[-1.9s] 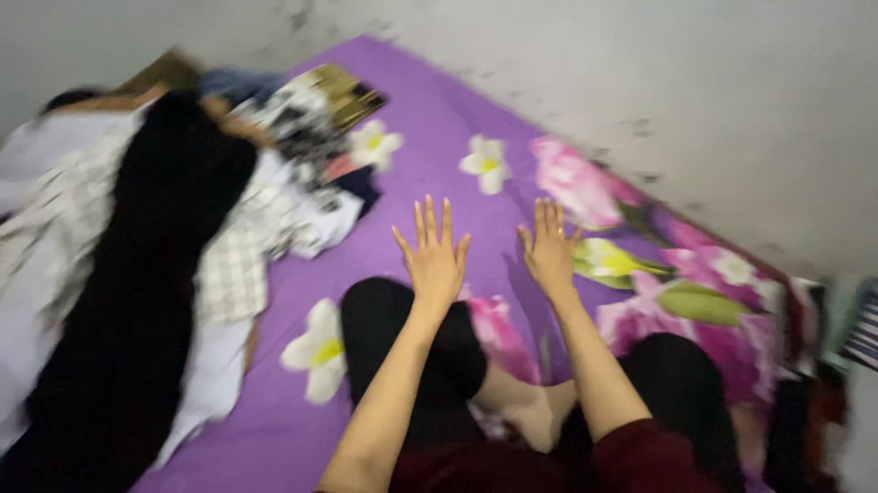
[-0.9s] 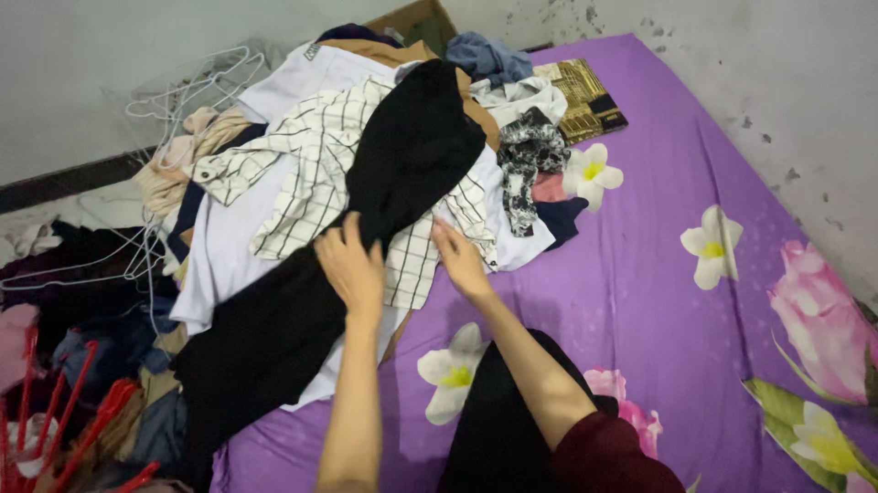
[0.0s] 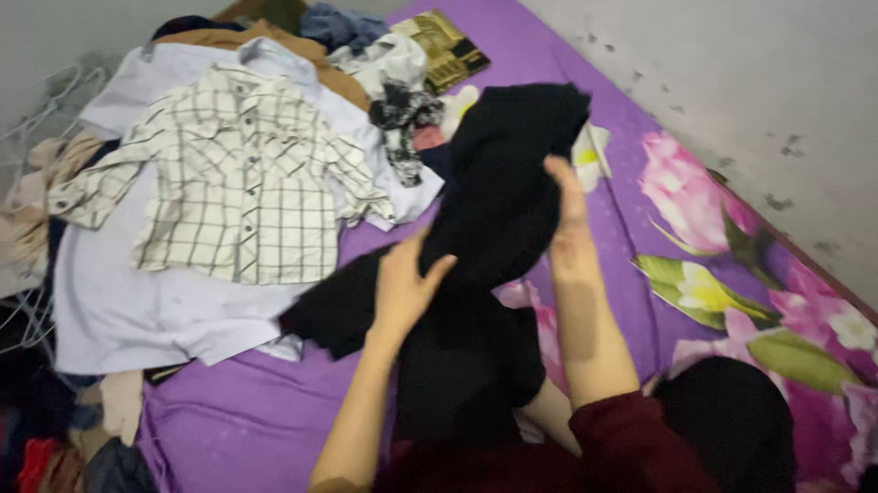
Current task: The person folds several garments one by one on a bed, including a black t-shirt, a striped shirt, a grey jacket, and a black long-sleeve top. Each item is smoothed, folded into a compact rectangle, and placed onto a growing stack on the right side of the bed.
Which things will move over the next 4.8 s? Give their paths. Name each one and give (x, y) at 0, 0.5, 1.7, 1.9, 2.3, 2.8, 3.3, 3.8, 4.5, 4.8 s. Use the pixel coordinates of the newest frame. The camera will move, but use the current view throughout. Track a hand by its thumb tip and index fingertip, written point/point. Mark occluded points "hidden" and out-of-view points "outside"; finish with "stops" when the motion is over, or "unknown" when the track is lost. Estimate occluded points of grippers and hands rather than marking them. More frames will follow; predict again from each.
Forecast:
black long-sleeve buttoned top: (473, 226) (777, 265) (552, 259) (554, 260) (587, 269) (598, 235) (578, 253) (600, 237) (593, 233) (590, 247)
left hand: (456, 257)/(425, 221) (635, 337)/(632, 315) (464, 191)/(439, 187) (471, 195)/(456, 171) (518, 207)/(515, 196) (559, 138)/(561, 122) (542, 159)/(537, 147) (504, 171)/(495, 166) (448, 210)/(436, 216) (434, 225)/(423, 222)
right hand: (548, 163)/(528, 151) outside (664, 319)/(691, 287) (709, 332)/(728, 319) (820, 335)/(816, 314) (766, 296)/(777, 264) (744, 270)/(741, 252) (699, 312)/(712, 285) (718, 364)/(711, 350) (696, 418)/(680, 400)

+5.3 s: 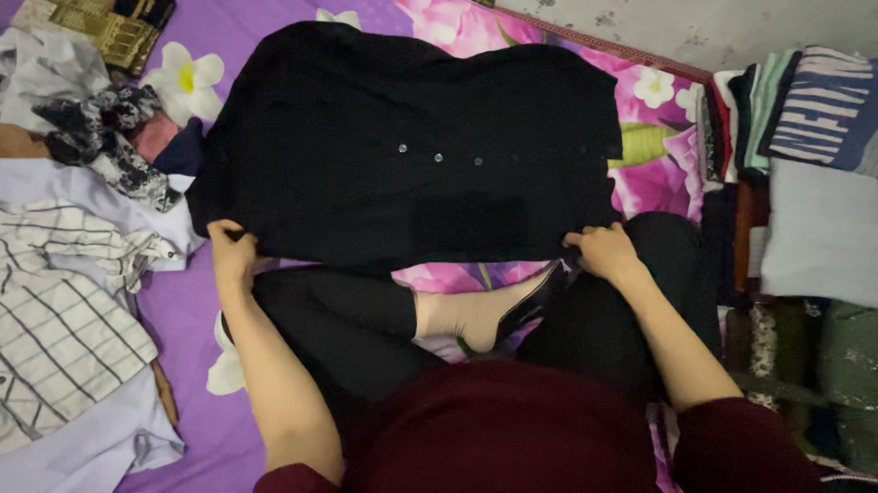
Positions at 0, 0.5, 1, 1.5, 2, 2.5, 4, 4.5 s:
black long-sleeve buttoned top: (405, 151) (411, 162) (403, 159) (402, 156) (403, 130) (402, 135) (410, 148) (407, 151)
left hand: (257, 239)/(237, 230) (215, 195)/(212, 197) (280, 48)/(266, 35) (267, 34)/(256, 38) (246, 19)/(231, 4) (290, 100)/(280, 69) (379, 252)/(373, 250) (338, 265)/(343, 245)
right hand: (580, 258)/(564, 245) (562, 219)/(555, 221) (536, 79)/(530, 64) (547, 60)/(554, 28) (566, 35)/(566, 11) (527, 80)/(534, 54) (545, 252)/(536, 234) (570, 242)/(555, 226)

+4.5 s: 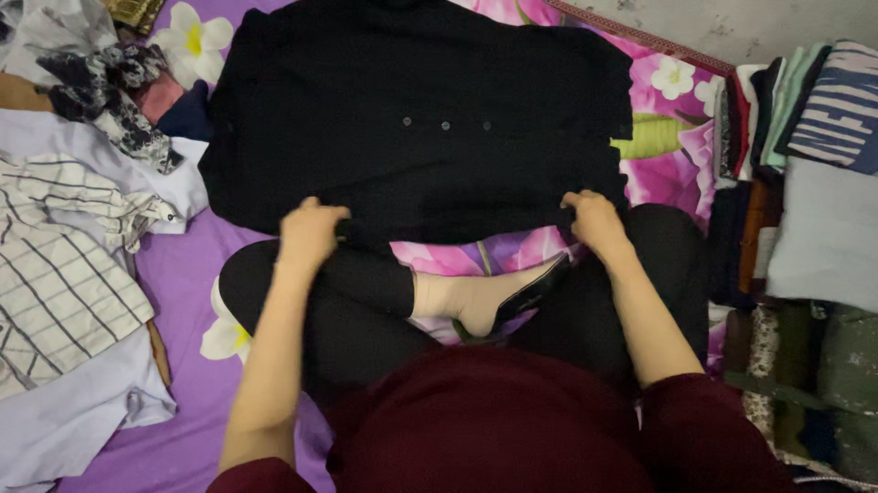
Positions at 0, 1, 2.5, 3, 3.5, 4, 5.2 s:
black long-sleeve buttoned top: (414, 123) (413, 85) (406, 78) (398, 79) (402, 92) (404, 85) (408, 82)
left hand: (342, 237)/(347, 217) (298, 97)/(284, 87) (237, 110)/(216, 82) (350, 142)/(352, 155) (236, 142)/(235, 139) (214, 152)/(214, 166) (223, 148)/(195, 156)
right hand: (577, 223)/(563, 206) (574, 104)/(584, 74) (496, 172)/(504, 162) (526, 93)/(525, 83) (572, 117)/(574, 94) (581, 124)/(598, 105) (585, 102)/(611, 96)

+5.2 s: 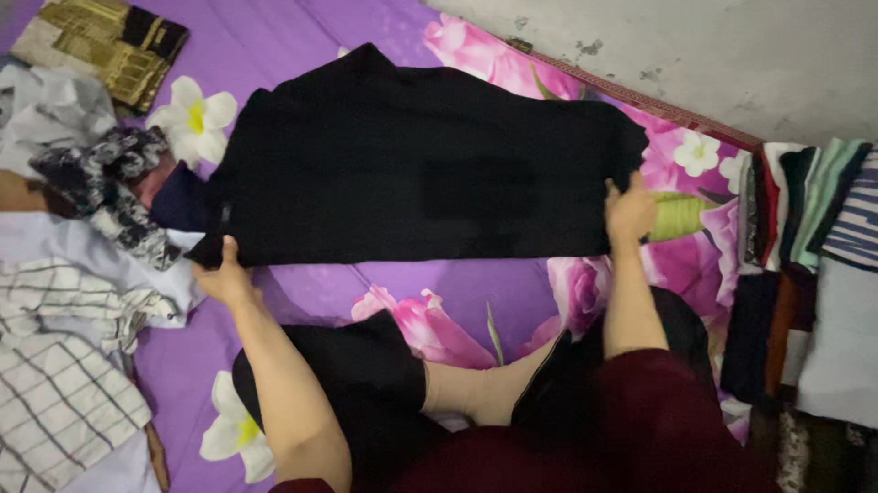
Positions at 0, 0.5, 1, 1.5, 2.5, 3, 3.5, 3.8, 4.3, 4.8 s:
black long-sleeve buttoned top: (423, 167) (469, 198) (475, 201) (475, 197) (482, 227) (484, 215) (473, 218) (472, 221) (478, 235) (493, 257)
left hand: (231, 238)/(203, 245) (269, 272)/(243, 268) (253, 238)/(240, 221) (333, 113)/(321, 111) (315, 211)/(313, 191) (294, 209)/(306, 203) (346, 220)/(338, 158) (347, 231)/(342, 159) (356, 252)/(372, 224) (345, 276)/(354, 260)
right hand: (608, 182)/(634, 176) (664, 209)/(706, 185) (626, 212)/(628, 208) (646, 135)/(642, 115) (676, 225)/(667, 212) (678, 211)/(670, 205) (491, 123)/(510, 98) (510, 124)/(519, 113) (543, 337)/(528, 301) outside

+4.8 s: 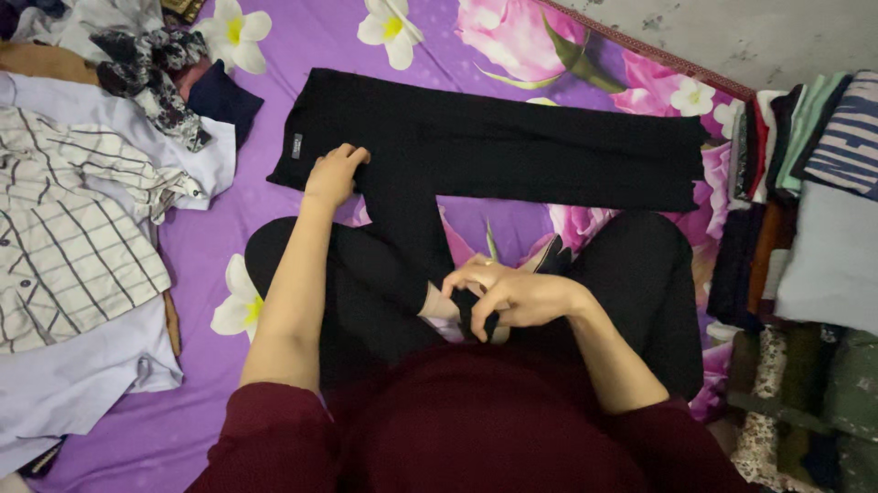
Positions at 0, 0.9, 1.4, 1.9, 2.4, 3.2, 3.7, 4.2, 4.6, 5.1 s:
black long-sleeve buttoned top: (483, 148) (489, 141) (495, 138) (501, 146) (483, 151) (436, 127) (420, 134) (429, 139) (424, 140) (409, 123)
left hand: (352, 179)/(361, 165) (364, 101)/(360, 96) (465, 121)/(467, 106) (451, 122)/(440, 94) (631, 156)/(630, 127) (474, 114)/(453, 116) (446, 136)/(421, 97) (503, 127)/(496, 97) (479, 119)/(468, 93) (443, 126)/(441, 107)
right hand: (493, 328)/(481, 336) (582, 164)/(587, 153) (563, 130)/(566, 117) (639, 142)/(662, 122) (656, 151)/(684, 144) (496, 136)/(487, 112) (502, 154)/(506, 127) (548, 104)/(557, 92) (555, 104)/(566, 107) (490, 78)/(498, 37)

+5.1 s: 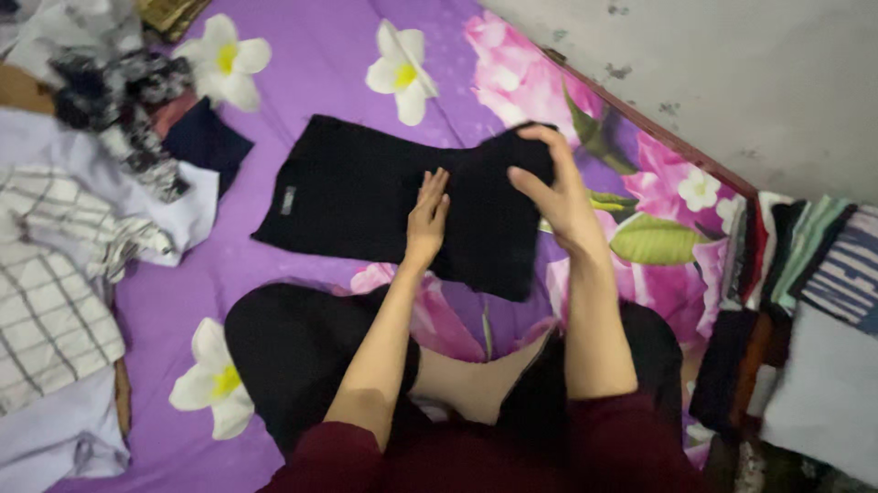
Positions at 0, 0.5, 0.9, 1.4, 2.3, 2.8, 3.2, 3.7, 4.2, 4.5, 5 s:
black long-sleeve buttoned top: (409, 203) (355, 193) (350, 185) (355, 195) (357, 196) (365, 207) (394, 210) (555, 221) (833, 331) outside outside
left hand: (444, 200)/(444, 177) (395, 189)/(404, 174) (394, 202)/(400, 188) (351, 218)/(307, 199) (331, 160)/(303, 134) (311, 199)/(302, 204) (334, 209)/(323, 198) (475, 240)/(458, 188) (736, 331)/(720, 266) (856, 384)/(830, 312) outside/(866, 339)
right hand: (509, 179)/(523, 137) (303, 155)/(304, 119) (360, 217)/(352, 195) (367, 256)/(345, 232) (395, 191)/(410, 158) (440, 216)/(433, 214) (461, 224)/(453, 211) (635, 260)/(630, 222) outside outside outside

